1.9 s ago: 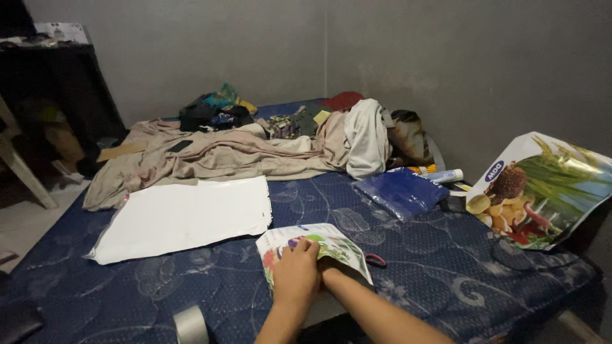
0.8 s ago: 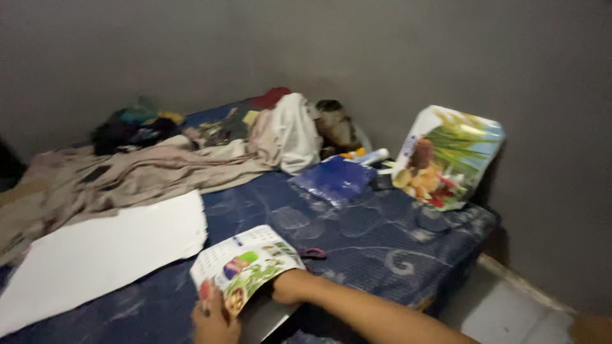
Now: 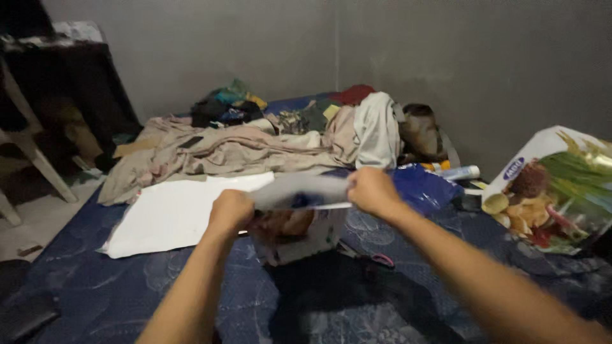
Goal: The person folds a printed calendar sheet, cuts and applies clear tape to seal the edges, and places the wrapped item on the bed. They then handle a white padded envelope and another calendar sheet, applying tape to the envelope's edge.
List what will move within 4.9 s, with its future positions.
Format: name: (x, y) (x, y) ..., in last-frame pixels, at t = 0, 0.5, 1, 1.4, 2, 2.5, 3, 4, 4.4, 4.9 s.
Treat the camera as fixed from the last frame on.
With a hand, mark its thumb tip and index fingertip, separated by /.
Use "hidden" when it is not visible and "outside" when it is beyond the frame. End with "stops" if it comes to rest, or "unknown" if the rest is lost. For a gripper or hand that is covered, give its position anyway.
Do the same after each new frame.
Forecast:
printed calendar paper pouch: (299, 218) (287, 207) (279, 224) (281, 227) (285, 240) (293, 244) (315, 288) (318, 289) (316, 293) (321, 299)
left hand: (249, 198)/(247, 200) (233, 182)/(232, 185) (244, 237)/(242, 220) (238, 219)/(239, 213) (242, 207)/(247, 200) (245, 202)/(256, 201) (275, 264)/(255, 252) (285, 251)/(283, 242) (280, 261)/(277, 248) (278, 263)/(283, 258)
right hand: (351, 191)/(346, 185) (337, 163)/(340, 161) (330, 211)/(322, 180) (328, 200)/(326, 195) (331, 190)/(323, 179) (323, 189)/(320, 186) (330, 254)/(338, 219) (327, 245)/(328, 218) (325, 246)/(315, 229) (327, 250)/(328, 248)

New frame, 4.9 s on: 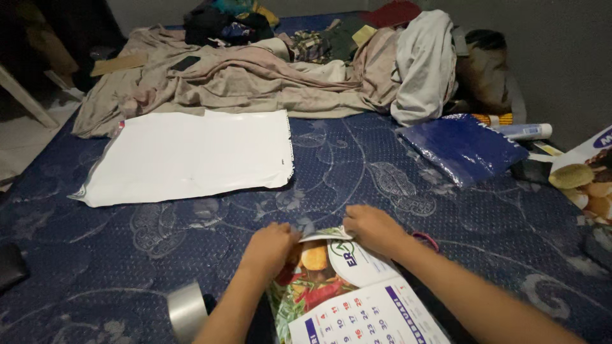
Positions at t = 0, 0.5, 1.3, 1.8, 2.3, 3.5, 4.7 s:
left hand: (287, 243)/(293, 236) (289, 262)/(303, 236) (317, 268)/(306, 242) (326, 263)/(314, 236) (328, 260)/(303, 236) (339, 242)/(335, 241) (337, 252)/(333, 249)
right hand: (351, 233)/(352, 230) (343, 243)/(324, 226) (317, 263)/(319, 245) (331, 249)/(334, 234) (353, 242)/(372, 226) (353, 233)/(364, 218) (355, 239)/(356, 227)

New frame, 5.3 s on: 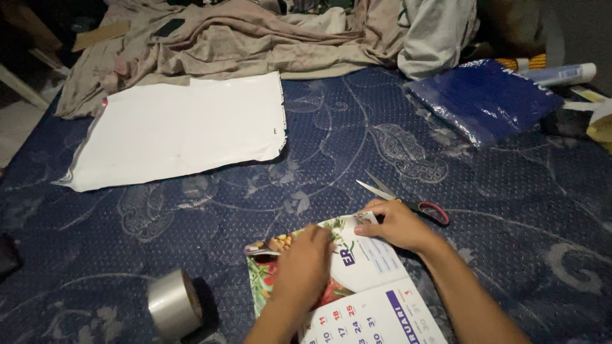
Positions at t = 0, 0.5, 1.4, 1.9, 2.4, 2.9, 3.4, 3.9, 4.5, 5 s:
printed calendar paper pouch: (339, 291) (338, 298) (339, 295) (342, 303) (338, 304) (345, 304) (343, 306) (344, 309) (348, 316) (353, 319)
left hand: (329, 248)/(327, 232) (319, 236)/(321, 230) (308, 244)/(313, 230) (327, 239)/(330, 230) (330, 244)/(333, 243) (332, 247)/(339, 230) (331, 252)/(335, 244) (336, 254)/(343, 244) (343, 261)/(342, 254) (336, 259)/(336, 253)
right hand: (358, 233)/(356, 223) (359, 243)/(350, 227) (371, 230)/(368, 208) (369, 238)/(367, 230) (375, 246)/(365, 243) (377, 243)/(374, 220) (375, 246)/(377, 229) (380, 252)/(372, 243) (377, 268)/(364, 240) (370, 267)/(357, 244)

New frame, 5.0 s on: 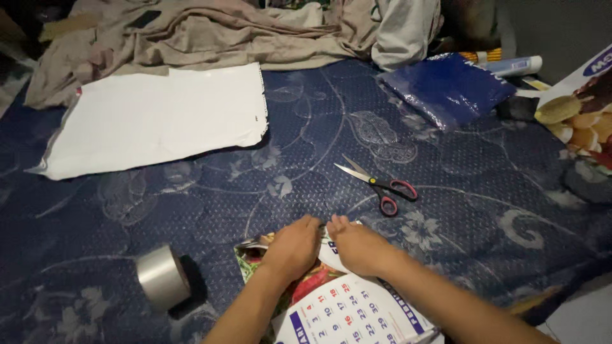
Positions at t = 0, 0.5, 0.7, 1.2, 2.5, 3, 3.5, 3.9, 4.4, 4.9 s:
printed calendar paper pouch: (333, 289) (334, 296) (330, 295) (339, 294) (321, 268) (321, 267) (316, 268) (310, 270) (314, 277) (323, 273)
left hand: (316, 235)/(316, 230) (307, 242)/(302, 237) (309, 241)/(305, 225) (311, 242)/(302, 244) (279, 225)/(275, 217) (291, 221)/(279, 218) (262, 225)/(268, 216) (271, 240)/(270, 233) (284, 245)/(278, 243) (287, 241)/(289, 231)
right hand: (347, 242)/(335, 222) (344, 247)/(336, 221) (346, 246)/(336, 220) (338, 243)/(341, 238) (313, 218)/(311, 216) (312, 219)/(311, 217) (310, 219)/(311, 215) (310, 218)/(310, 214) (312, 227)/(300, 219) (332, 220)/(328, 201)

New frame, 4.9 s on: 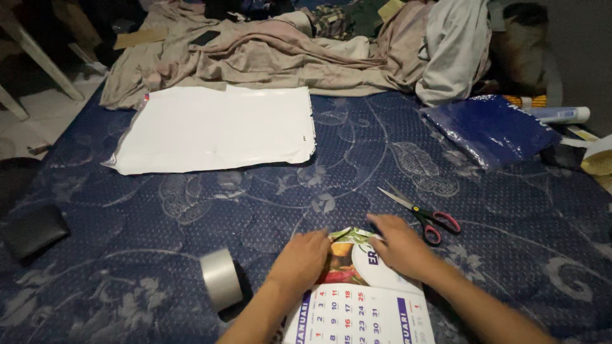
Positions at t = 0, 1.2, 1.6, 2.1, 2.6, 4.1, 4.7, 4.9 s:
printed calendar paper pouch: (356, 291) (357, 298) (355, 303) (359, 307) (367, 291) (365, 250) (365, 263) (367, 272)
left hand: (323, 255)/(325, 245) (343, 253)/(343, 240) (351, 262)/(349, 249) (345, 248)/(341, 231) (340, 203)/(340, 222) (345, 186)/(333, 176) (318, 234)/(314, 229) (317, 243)/(307, 234)
right hand: (368, 240)/(365, 221) (358, 237)/(366, 238) (358, 265)/(368, 246) (375, 256)/(373, 246) (382, 205)/(380, 198) (416, 186)/(405, 179) (380, 215)/(379, 213) (375, 225)/(378, 214)

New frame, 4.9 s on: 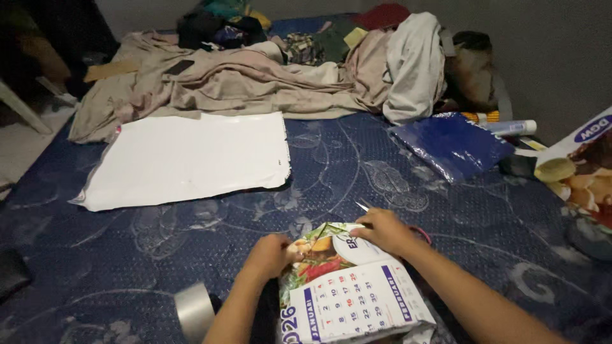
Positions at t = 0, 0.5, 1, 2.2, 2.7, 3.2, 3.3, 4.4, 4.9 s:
printed calendar paper pouch: (349, 285) (348, 300) stops
red and black scissors: (402, 225) (394, 261) (382, 281) hidden hidden hidden hidden hidden hidden
roll of tape: (195, 312) (195, 312) (195, 312) (197, 333) outside outside outside (213, 343) (202, 331)
left hand: (299, 260)/(289, 252) (215, 248)/(202, 245) (160, 264)/(159, 292) (168, 318)/(161, 309) (197, 326)/(188, 320) (195, 330)/(183, 328) (191, 335)/(183, 329) (196, 329)/(189, 317) (194, 323)/(174, 314)
right hand: (353, 237)/(355, 226) (400, 237)/(401, 221) (404, 234)/(404, 217) (336, 288)/(311, 257) (327, 307)/(292, 280) (337, 313)/(300, 285) (339, 318)/(296, 290) (305, 318)/(272, 297) (335, 302)/(298, 274)

